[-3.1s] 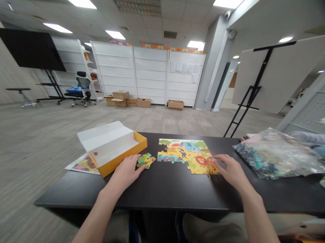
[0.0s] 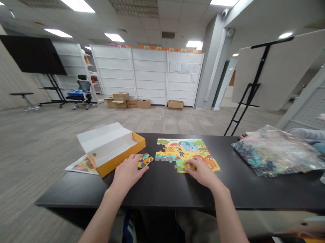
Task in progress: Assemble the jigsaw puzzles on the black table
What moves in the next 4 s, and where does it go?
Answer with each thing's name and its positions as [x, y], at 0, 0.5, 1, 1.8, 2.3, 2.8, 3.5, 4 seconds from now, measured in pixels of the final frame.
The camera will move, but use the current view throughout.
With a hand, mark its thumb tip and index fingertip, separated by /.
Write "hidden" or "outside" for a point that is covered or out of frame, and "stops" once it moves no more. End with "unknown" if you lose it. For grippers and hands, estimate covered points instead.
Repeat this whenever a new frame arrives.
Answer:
yellow puzzle piece with dark markings: [145, 160] [162, 165] [165, 171] [160, 146] [163, 149] stops
left hand: [145, 165]/[142, 156] [158, 172]/[163, 156] [163, 179]/[166, 169] [157, 150]/[162, 142] [159, 150]/[164, 150] [161, 149]/[164, 150] [157, 146]/[162, 146] [147, 165]/[144, 156]

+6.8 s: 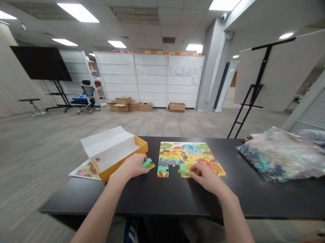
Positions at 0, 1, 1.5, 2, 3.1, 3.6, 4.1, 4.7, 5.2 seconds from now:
teal and green puzzle piece: [148, 164] [175, 169] [175, 171] [177, 172] [179, 171] [179, 171] [179, 171] hidden hidden
clear plastic bag of blue puzzle pieces: [278, 155] [278, 155] [278, 155] [278, 155] [278, 155] [278, 155] [259, 149] [231, 140] [155, 138]
left hand: [147, 169]/[147, 162] [171, 176]/[173, 172] [170, 177]/[174, 173] [174, 176]/[174, 174] [170, 171]/[167, 161] [172, 172]/[170, 160] [160, 176]/[161, 165] [179, 173]/[182, 173] [147, 149]/[149, 143]
right hand: [191, 173]/[191, 174] [191, 173]/[191, 174] [191, 173]/[191, 174] [191, 173]/[191, 174] [212, 170]/[213, 162] [237, 165]/[237, 160] unknown

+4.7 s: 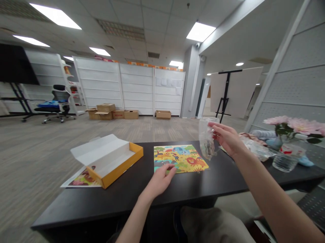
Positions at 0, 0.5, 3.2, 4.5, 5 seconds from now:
clear plastic bag of blue puzzle pieces: [209, 138] [155, 140] [172, 159] [169, 158] [156, 150]
handful of purple and blue puzzle pieces: hidden hidden hidden [174, 152] [186, 154]
left hand: [175, 167]/[176, 168] [147, 151]/[147, 146] [159, 154]/[159, 154] [162, 156]/[157, 153] [145, 157]/[147, 154]
right hand: [211, 126]/[208, 125] [173, 144]/[169, 139] [165, 158]/[162, 153] [171, 151]/[169, 148] [183, 154]/[184, 152]

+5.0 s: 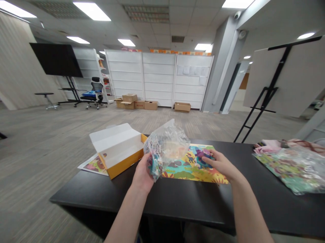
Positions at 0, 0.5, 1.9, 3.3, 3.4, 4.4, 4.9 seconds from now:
clear plastic bag of blue puzzle pieces: [167, 148] [180, 155] [194, 171] [179, 153] [178, 153] [200, 180] [176, 156]
handful of purple and blue puzzle pieces: [204, 158] [201, 166] stops
handful of multicolored puzzle pieces: hidden hidden [183, 154] [181, 169] stops
handful of teal puzzle pieces: hidden hidden hidden hidden hidden [179, 158] [196, 153]
left hand: [153, 153]/[156, 150] [160, 150]/[162, 147] [181, 163]/[176, 152] [153, 149]/[161, 145] [152, 149]/[159, 145] [182, 163]/[181, 155] [159, 150]/[158, 149]
right hand: [201, 158]/[202, 155] [203, 162]/[205, 159] [184, 152]/[179, 147] unknown

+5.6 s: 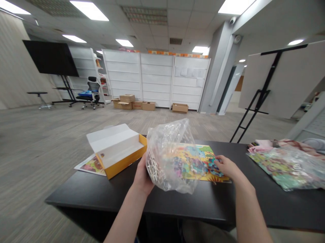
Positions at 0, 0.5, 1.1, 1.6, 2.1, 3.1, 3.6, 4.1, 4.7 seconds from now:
clear plastic bag of blue puzzle pieces: [173, 156] [183, 164] [191, 173] [192, 185] [181, 164] [182, 168] [188, 173] [197, 181] [178, 159]
handful of dark red and blue puzzle pieces: hidden hidden hidden hidden hidden hidden hidden [175, 159] [186, 154]
left hand: [151, 150]/[158, 148] [163, 152]/[165, 152] [168, 155]/[170, 156] [169, 156]/[172, 157] [155, 150]/[158, 150] [156, 150]/[158, 150] [162, 152]/[165, 152] [179, 164]/[181, 159] [161, 153]/[161, 153]
right hand: [214, 160]/[214, 159] [201, 168]/[193, 169] [171, 172]/[167, 172] [168, 178]/[161, 168] [169, 168]/[161, 165] [166, 170]/[158, 161] [168, 168]/[160, 165] [178, 155]/[174, 150] [185, 152]/[183, 148]

